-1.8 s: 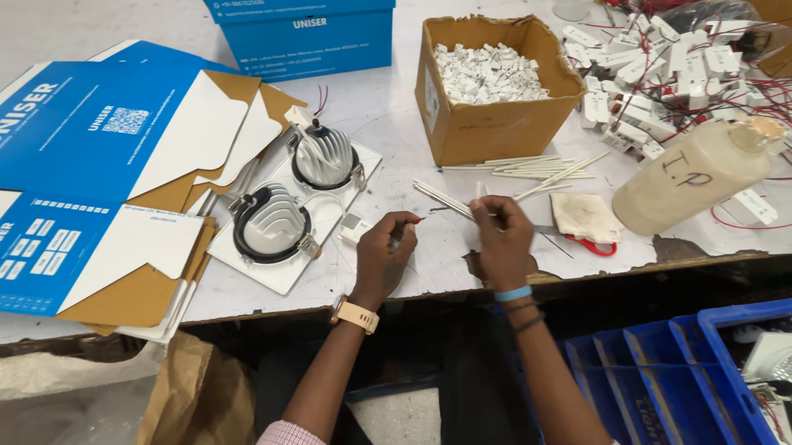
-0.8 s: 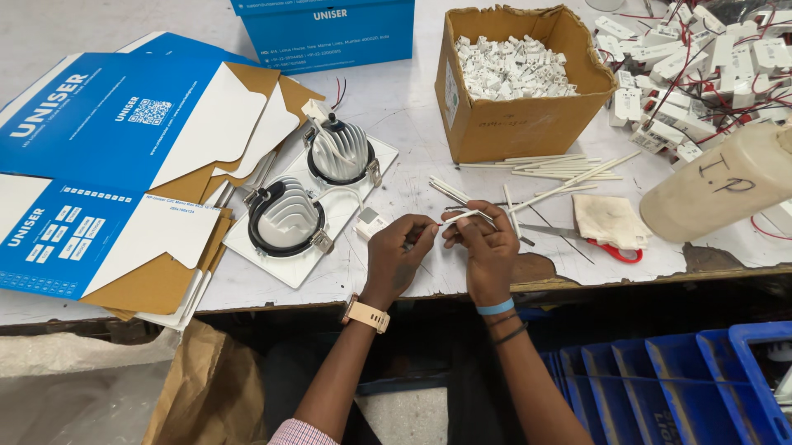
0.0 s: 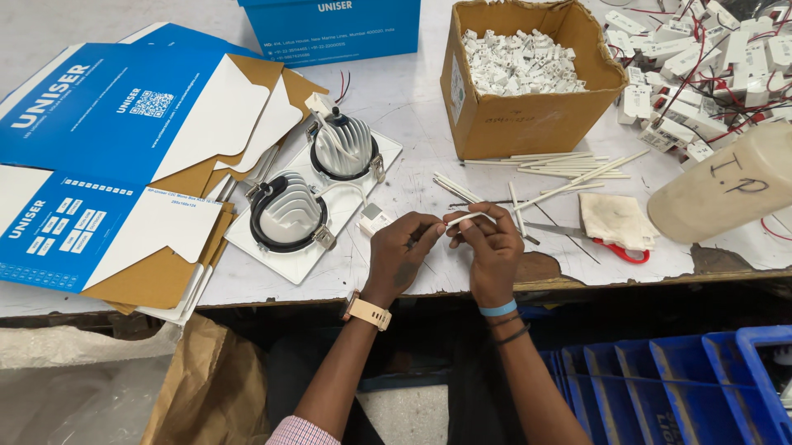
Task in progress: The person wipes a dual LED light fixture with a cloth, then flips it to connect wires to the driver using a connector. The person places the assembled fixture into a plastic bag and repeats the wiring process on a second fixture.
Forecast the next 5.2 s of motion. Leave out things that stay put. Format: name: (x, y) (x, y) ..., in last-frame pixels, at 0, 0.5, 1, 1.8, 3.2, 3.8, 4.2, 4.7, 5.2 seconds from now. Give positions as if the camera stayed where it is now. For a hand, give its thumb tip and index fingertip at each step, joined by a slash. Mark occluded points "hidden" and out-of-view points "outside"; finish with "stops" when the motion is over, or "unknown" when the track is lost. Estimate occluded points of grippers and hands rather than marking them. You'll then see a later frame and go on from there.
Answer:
white LED driver with wires: (375, 221) (377, 220) (383, 222) (393, 228) (385, 213) (383, 214) (383, 212) (375, 208) (376, 209)
left hand: (441, 228)/(437, 226) (447, 231)/(450, 221) (436, 254)/(447, 196) (419, 266)/(430, 227) (455, 254)/(452, 249) (448, 258)/(449, 254) (445, 249)/(446, 244) (421, 229)/(419, 224) (425, 235)/(422, 230)
right hand: (468, 223)/(470, 207) (464, 235)/(471, 224) (472, 236)/(471, 235) (451, 262)/(451, 252) (457, 259)/(461, 253) (507, 90)/(508, 77) (505, 59)/(518, 54) (450, 232)/(447, 213) (450, 238)/(444, 232)

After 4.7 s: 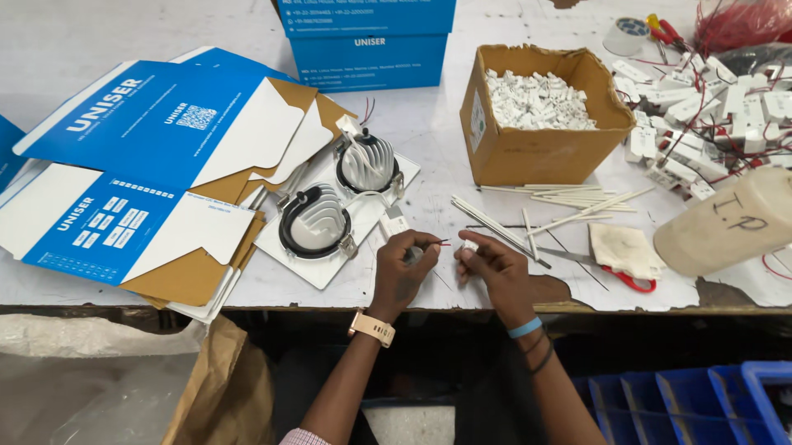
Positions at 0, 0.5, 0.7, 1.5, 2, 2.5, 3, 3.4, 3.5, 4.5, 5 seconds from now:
white LED driver with wires: (395, 226) (396, 227) (396, 226) (399, 228) (398, 227) (373, 247) hidden hidden hidden (347, 188) (347, 188)
white LED driver with wires: (349, 127) (349, 127) (349, 127) (349, 127) (349, 127) (349, 127) (346, 126) (343, 126) (342, 126) (356, 70) (440, 258)
small white wire connector: (469, 246) (468, 254) (464, 254) (470, 259) (463, 262) (437, 251) (413, 241) (392, 232) (389, 230) (389, 230) hidden
left hand: (437, 249)/(434, 244) (440, 255)/(437, 250) (442, 258)/(441, 253) (454, 266)/(448, 265) (453, 269)/(446, 270) (391, 291)/(380, 264) (348, 154)/(335, 137) (357, 155)/(337, 171) (353, 155)/(338, 173) (344, 98)/(330, 83) (417, 262)/(428, 234)
right hand: (464, 254)/(461, 236) (463, 260)/(457, 253) (461, 263)/(455, 254) (468, 265)/(463, 255) (460, 269)/(456, 261) (458, 255)/(451, 251) (448, 256)/(447, 252) (445, 257)/(443, 254) (445, 257)/(443, 255) (440, 255)/(439, 254) (458, 274)/(464, 251)

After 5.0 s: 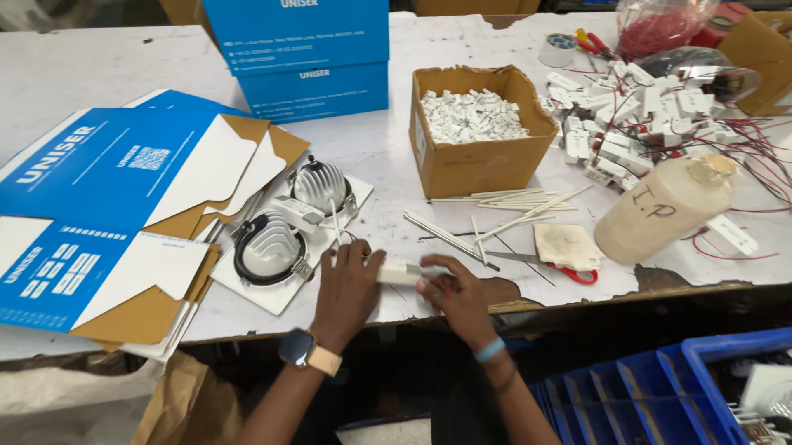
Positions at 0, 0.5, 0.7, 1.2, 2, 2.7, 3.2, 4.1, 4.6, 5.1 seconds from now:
white LED driver with wires: (396, 272) (348, 268) (344, 268) (349, 269) (341, 263) stops
white insulating sleeve: (478, 240) (482, 239) (473, 246) (446, 269) (422, 259) (416, 255) (416, 259) (433, 259) stops
red-handled scissors: (554, 266) (554, 266) (554, 266) (554, 266) (543, 276) (572, 353) (437, 315) (427, 307) stops
left hand: (379, 278)/(386, 250) (422, 267)/(418, 264) (422, 261)/(420, 253) (429, 278)/(431, 266) (416, 268)/(417, 258) (410, 263)/(408, 254) (414, 264)/(411, 256) stops
right hand: (419, 286)/(425, 263) (491, 251)/(496, 248) (490, 242)/(498, 243) (506, 260)/(511, 259) (566, 297)/(579, 287) (559, 362)/(557, 356) (455, 339)/(441, 374) (434, 330)/(445, 368) (431, 332)/(443, 370) (430, 336)/(444, 371)

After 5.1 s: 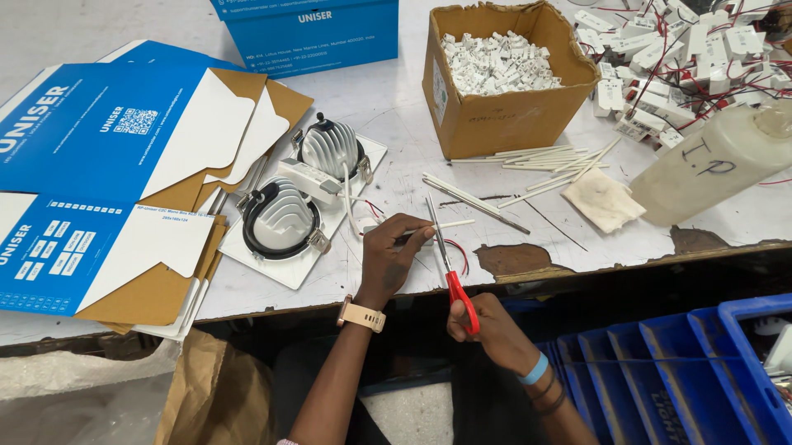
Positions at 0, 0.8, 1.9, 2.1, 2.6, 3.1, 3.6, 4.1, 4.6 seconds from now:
white LED driver with wires: (377, 234) (377, 234) (391, 237) (386, 242) (379, 241) (355, 239) (348, 240) stops
white insulating sleeve: (452, 224) (454, 212) (493, 204) (494, 209) (487, 212) (470, 208) (460, 218) (454, 221) (450, 224)
red-handled scissors: (450, 274) (525, 241) (538, 207) stops
left hand: (431, 230)/(430, 226) (427, 223)/(428, 212) (443, 271)/(465, 260) (443, 269)/(457, 261) (436, 284)/(448, 278) (425, 233)/(423, 226) stops
right hand: (452, 303)/(466, 337) (525, 261)/(526, 270) (490, 206)/(500, 205) (492, 217)/(498, 205) (485, 207)/(489, 196) (479, 205)/(487, 198) (467, 218)/(471, 212) (462, 221)/(465, 213) (458, 226)/(463, 217)

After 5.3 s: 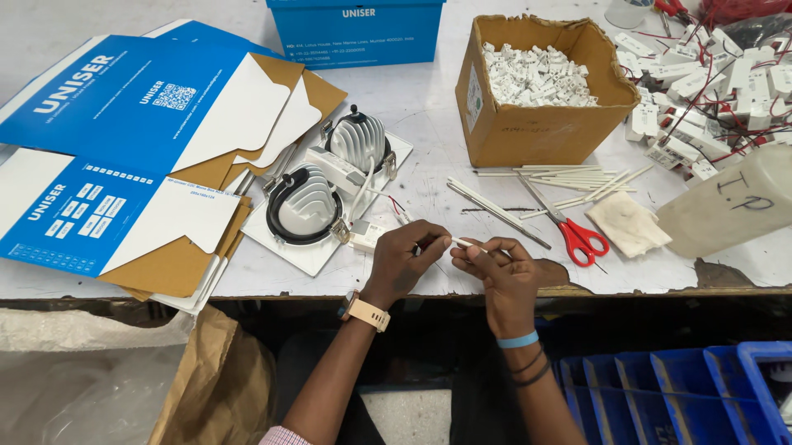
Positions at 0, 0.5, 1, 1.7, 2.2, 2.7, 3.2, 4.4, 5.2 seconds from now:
white LED driver with wires: (370, 236) (373, 236) (370, 235) (401, 253) (389, 241) (383, 241) (384, 241) (374, 237) (373, 239)
white insulating sleeve: (468, 245) (464, 241) (425, 255) (434, 264) hidden hidden hidden hidden hidden
left hand: (446, 242)/(446, 237) (441, 247)/(454, 205) (406, 241)/(424, 185) (403, 224)/(408, 215) (467, 276)/(470, 266) (450, 244)/(456, 245) (454, 250)/(451, 253) (439, 244)/(439, 242) (438, 240)/(439, 236)
right hand: (477, 249)/(483, 244) (463, 241)/(466, 231) (430, 261)/(434, 253) (436, 229)/(442, 232) (555, 210)/(557, 204) (536, 107)/(540, 102) (539, 109)/(527, 101) (454, 238)/(457, 228) (466, 252)/(463, 234)

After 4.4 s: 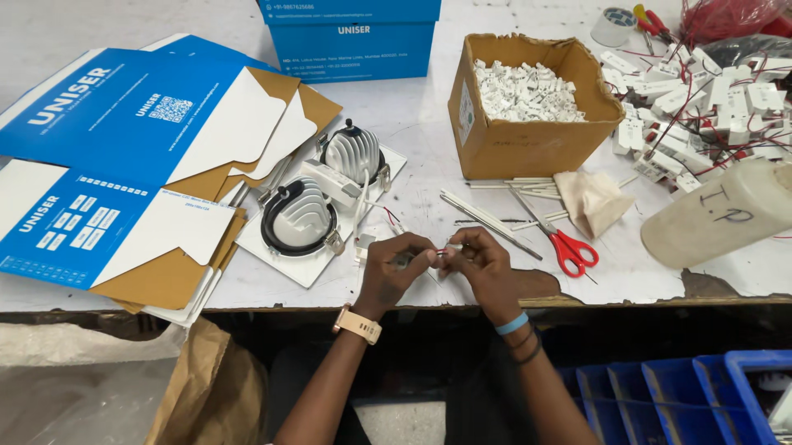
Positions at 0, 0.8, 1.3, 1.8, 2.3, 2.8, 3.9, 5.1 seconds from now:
white LED driver with wires: (369, 248) (368, 250) (369, 251) (368, 250) (367, 250) (369, 250) (370, 253) (311, 162)
small white wire connector: (450, 251) (460, 255) (459, 257) (459, 259) (459, 258) (459, 259) (457, 265) (237, 114)
left hand: (433, 254)/(433, 253) (432, 251)/(433, 247) (434, 253)/(434, 250) (433, 257)/(433, 253) (434, 256)/(433, 253) (437, 260)/(435, 255) (437, 268)/(433, 267) (293, 134)/(287, 148)
right hand: (448, 248)/(451, 239) (460, 263)/(456, 245) (454, 263)/(449, 253) (453, 263)/(447, 255) (454, 263)/(449, 255) (452, 265)/(446, 257) (454, 268)/(449, 262) (459, 234)/(450, 237)

